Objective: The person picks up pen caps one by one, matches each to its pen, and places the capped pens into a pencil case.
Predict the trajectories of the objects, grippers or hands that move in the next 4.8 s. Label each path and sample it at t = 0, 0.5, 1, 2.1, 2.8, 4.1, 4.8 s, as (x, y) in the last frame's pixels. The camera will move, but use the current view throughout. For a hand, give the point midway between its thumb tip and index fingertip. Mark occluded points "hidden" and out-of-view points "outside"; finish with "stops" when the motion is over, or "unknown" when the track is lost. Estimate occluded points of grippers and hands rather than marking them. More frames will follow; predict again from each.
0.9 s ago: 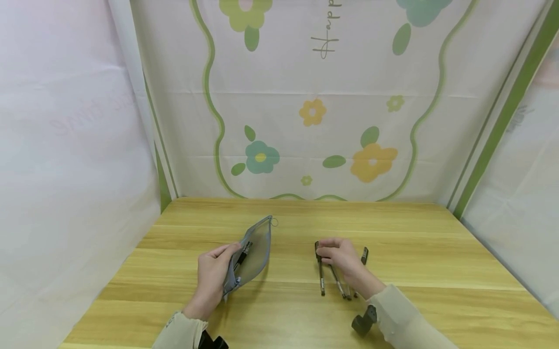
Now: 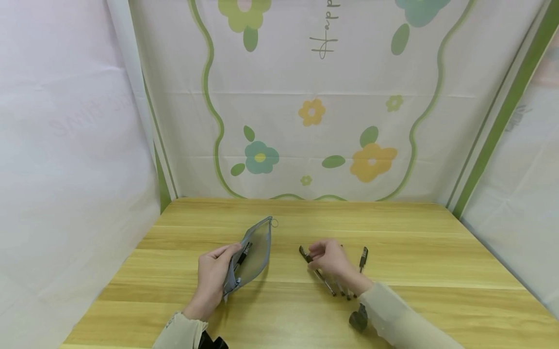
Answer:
black capped gel pen: (317, 271) (315, 274) (314, 273) (313, 262) (297, 261) (271, 261) hidden
left hand: (239, 247) (238, 247) (238, 247) (239, 248) (239, 248) (250, 253) (250, 253)
right hand: (309, 260) (307, 267) (305, 265) (307, 251) (294, 249) (275, 251) (275, 252)

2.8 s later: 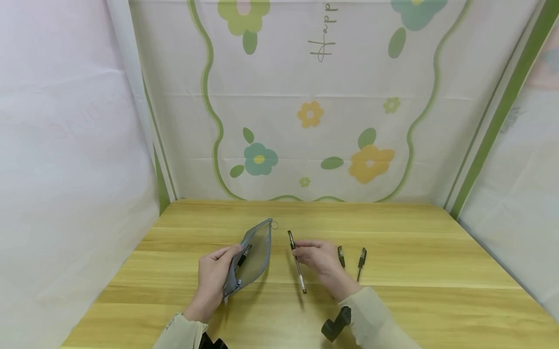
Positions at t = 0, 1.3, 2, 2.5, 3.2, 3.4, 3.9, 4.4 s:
black capped gel pen: (297, 262) (271, 262) hidden hidden hidden hidden hidden hidden
left hand: (239, 249) (250, 254) stops
right hand: (294, 250) (274, 252) (275, 253) (305, 253) (336, 258) (334, 259) (329, 258) (324, 255)

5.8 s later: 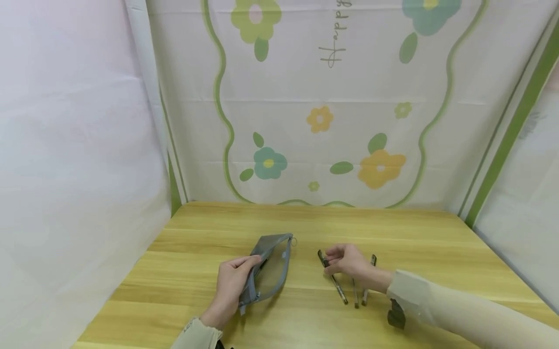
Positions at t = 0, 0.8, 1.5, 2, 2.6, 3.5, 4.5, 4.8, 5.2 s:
black capped gel pen: (333, 276) (331, 277) (329, 277) (329, 275) (319, 270) (282, 268) (265, 268) hidden hidden
right hand: (327, 265) (325, 266) (321, 269) (323, 265) (318, 258) (289, 258) (283, 262) (293, 251) (336, 235)

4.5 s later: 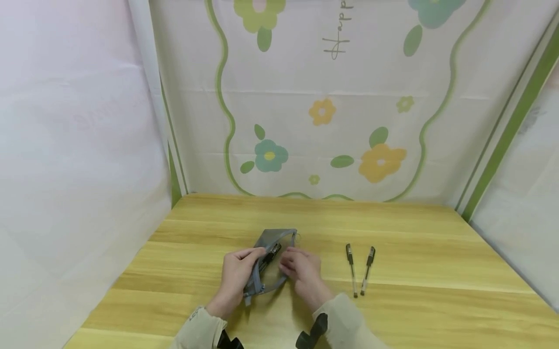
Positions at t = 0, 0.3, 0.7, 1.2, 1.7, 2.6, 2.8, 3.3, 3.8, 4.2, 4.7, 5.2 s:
black capped gel pen: (352, 270) (352, 270) (352, 270) (352, 270) (350, 272) (348, 270) (349, 269) (353, 269) (355, 269) (356, 267) (350, 254) (335, 254)
right hand: (284, 254) (295, 243) (337, 228) (347, 241) (349, 242) (342, 253) (341, 253) (340, 254) (339, 255) (340, 252) (338, 239) (325, 238)

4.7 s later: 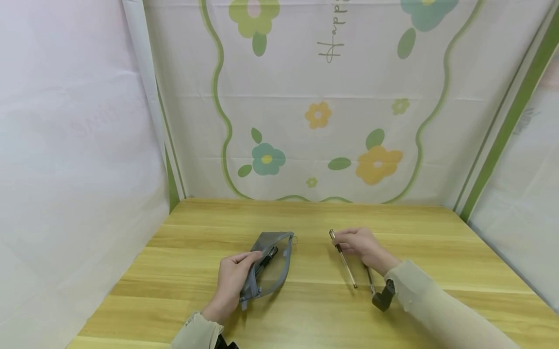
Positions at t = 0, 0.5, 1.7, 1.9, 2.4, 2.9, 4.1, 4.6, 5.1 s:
black capped gel pen: (343, 259) (327, 260) (275, 266) (273, 266) (269, 266) (266, 265) hidden hidden hidden
right hand: (335, 242) (322, 241) (281, 251) (277, 254) (275, 253) (279, 255) (357, 250) (375, 255) (378, 252)

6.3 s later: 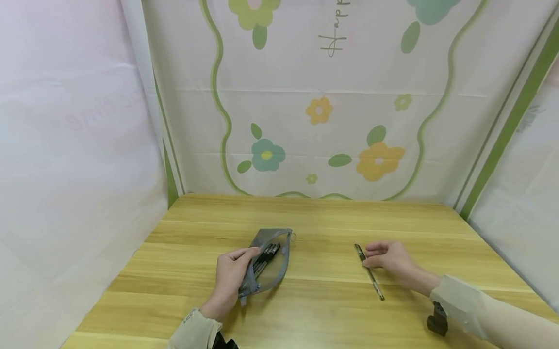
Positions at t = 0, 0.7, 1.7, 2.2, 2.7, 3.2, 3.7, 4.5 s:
black capped gel pen: (369, 271) (372, 271) (373, 270) (358, 262) (338, 268) (318, 268) (292, 267) (280, 263)
right hand: (368, 258) (365, 260) (366, 257) (354, 249) (336, 255) (316, 256) (296, 254) (286, 253)

